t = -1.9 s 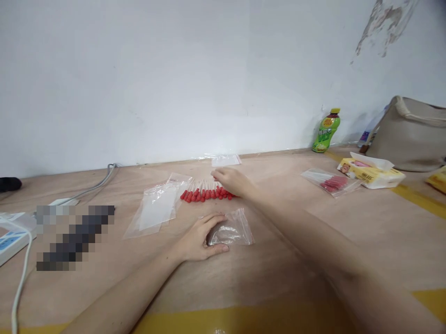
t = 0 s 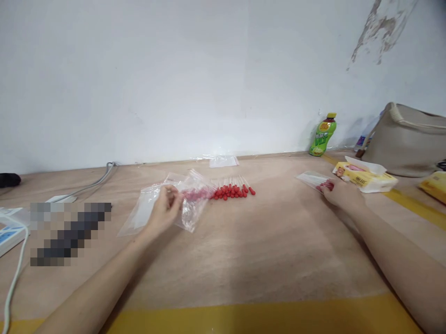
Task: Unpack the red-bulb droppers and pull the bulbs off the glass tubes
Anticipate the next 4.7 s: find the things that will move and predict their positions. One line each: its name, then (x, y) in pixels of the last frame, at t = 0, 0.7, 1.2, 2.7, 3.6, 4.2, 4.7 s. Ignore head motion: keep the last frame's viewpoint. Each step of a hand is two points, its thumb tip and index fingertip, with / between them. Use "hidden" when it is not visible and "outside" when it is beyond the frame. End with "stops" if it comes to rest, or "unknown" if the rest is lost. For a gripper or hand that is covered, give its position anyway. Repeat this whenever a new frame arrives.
clear zip bag: (190, 199) (152, 205) (140, 221) stops
clear zip bag: (317, 184) (314, 178) (226, 230) (215, 241) stops
bunch of red-bulb droppers: hidden hidden (235, 221) (226, 236) stops
left hand: (182, 197)/(178, 192) (155, 191)/(149, 186) (206, 213)/(210, 205) (232, 224)/(239, 222) (233, 225)/(239, 228) (234, 225)/(237, 228) (233, 225)/(235, 228)
right hand: (323, 185)/(327, 185) (326, 176)/(329, 175) (248, 228)/(246, 230) (241, 226)/(239, 227) (241, 225)/(244, 230) stops

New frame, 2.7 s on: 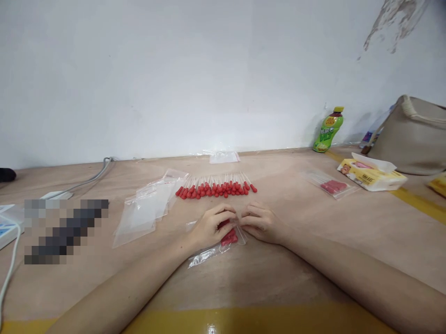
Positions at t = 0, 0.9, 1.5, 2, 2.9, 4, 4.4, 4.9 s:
clear zip bag: (215, 243) (215, 243) (214, 243) (214, 243) (215, 243) (216, 229) (223, 228) (223, 227)
bunch of red-bulb droppers: (226, 235) (227, 235) (227, 235) (226, 235) (226, 235) (222, 225) (227, 224) (228, 223)
left hand: (233, 223)/(240, 221) (234, 223)/(240, 226) (234, 224)/(239, 226) (234, 224)/(236, 227) (235, 224)/(239, 226) (222, 210)/(228, 214) (222, 241)/(225, 212) (224, 239)/(226, 211)
right hand: (242, 224)/(240, 226) (243, 224)/(245, 229) (242, 225)/(241, 228) (241, 226)/(242, 229) (241, 226)/(244, 228) (242, 223)/(242, 226) (235, 221)/(234, 222) (233, 229)/(231, 220)

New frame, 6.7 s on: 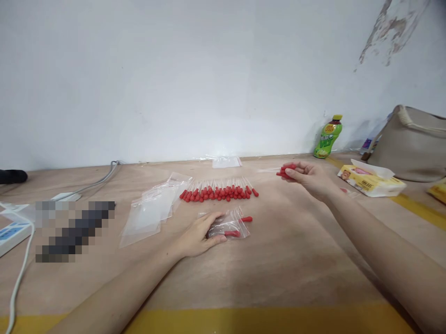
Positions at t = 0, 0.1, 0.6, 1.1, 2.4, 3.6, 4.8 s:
clear zip bag: (227, 225) (227, 225) (227, 224) (227, 225) (224, 228) (217, 223) (219, 233)
bunch of red-bulb droppers: (282, 171) (280, 166) (245, 189) (248, 188) (248, 188) hidden hidden
few red-bulb droppers: (233, 229) (233, 229) (233, 229) (233, 229) (233, 233) (263, 190) (256, 188)
left hand: (225, 237)/(226, 214) (225, 237)/(226, 214) (226, 238)/(227, 214) (225, 238)/(226, 215) (226, 240)/(227, 214) (219, 235)/(218, 218) (225, 236)/(231, 216)
right hand: (282, 171)/(281, 168) (279, 169)/(278, 164) (247, 190)/(241, 185) (257, 191)/(254, 183) (239, 242)/(237, 235) (274, 186)/(268, 189) (261, 189)/(259, 190)

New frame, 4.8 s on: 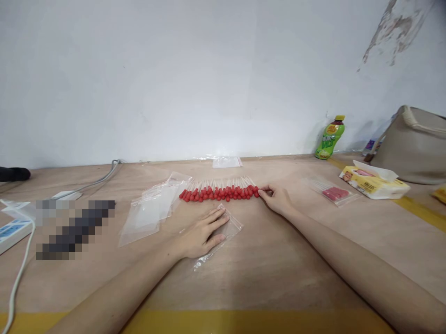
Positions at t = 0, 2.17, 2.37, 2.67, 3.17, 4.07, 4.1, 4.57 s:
clear zip bag: (217, 234) (173, 199) (166, 200) (158, 202) (157, 209) stops
clear zip bag: (332, 192) (308, 169) (256, 180) (215, 230) (228, 228) stops
bunch of red-bulb droppers: (335, 193) (312, 172) (266, 185) (227, 222) (232, 226) stops
left hand: (224, 237)/(231, 217) (171, 193)/(167, 190) unknown
right hand: (261, 190)/(259, 190) (310, 177)/(309, 169) (270, 191)/(265, 181) (233, 239)/(225, 234) (249, 208)/(254, 221) (246, 225)/(247, 229) stops

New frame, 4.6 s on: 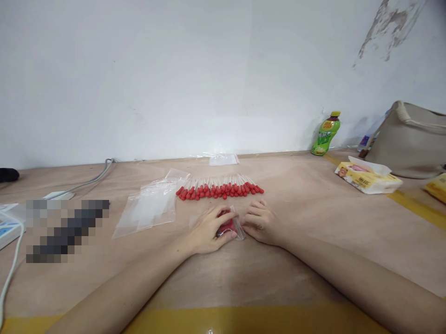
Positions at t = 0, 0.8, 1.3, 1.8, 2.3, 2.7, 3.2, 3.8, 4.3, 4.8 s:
bunch of red-bulb droppers: (225, 224) (225, 223) (225, 231) (225, 232) (225, 233) (225, 234) (225, 236) (223, 227) (229, 224) (233, 221)
left hand: (235, 235)/(240, 216) (234, 235)/(241, 218) (229, 218)/(241, 216) (233, 225)/(236, 225) (232, 224)/(234, 225) (232, 224)/(233, 227) (234, 228)/(229, 230) (221, 218)/(227, 213) (226, 234)/(227, 208) (227, 234)/(228, 213)
right hand: (243, 222)/(244, 227) (244, 225)/(244, 229) (244, 228)/(242, 233) (243, 232)/(240, 235) (240, 229)/(239, 229) (239, 227)/(239, 227) (241, 224)/(240, 230) (238, 218)/(231, 218) (233, 223)/(233, 215) (235, 226)/(237, 221)

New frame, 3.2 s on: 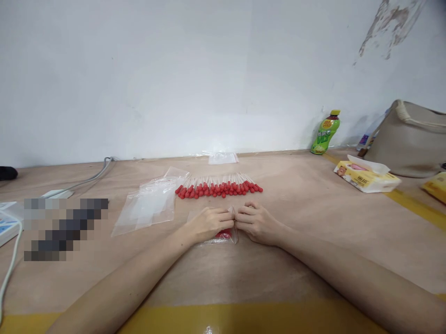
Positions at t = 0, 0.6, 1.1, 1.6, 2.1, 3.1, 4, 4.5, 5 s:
clear zip bag: (217, 231) (215, 229) (223, 221) (224, 222) (224, 221) (222, 221) stops
bunch of red-bulb droppers: (223, 234) (221, 225) (227, 222) (232, 220) (241, 211) (254, 182) (250, 180) (252, 184) (252, 184)
left hand: (232, 226)/(227, 228) (220, 216)/(225, 212) (224, 233)/(226, 207) (226, 232)/(227, 211) (224, 228)/(226, 211) stops
right hand: (239, 222)/(238, 228) (236, 217)/(230, 216) (232, 221)/(232, 213) (233, 224)/(236, 220) (242, 214)/(241, 214) (256, 184)/(252, 181) (253, 185)/(250, 181) (249, 195)/(249, 193) (231, 237)/(229, 228)

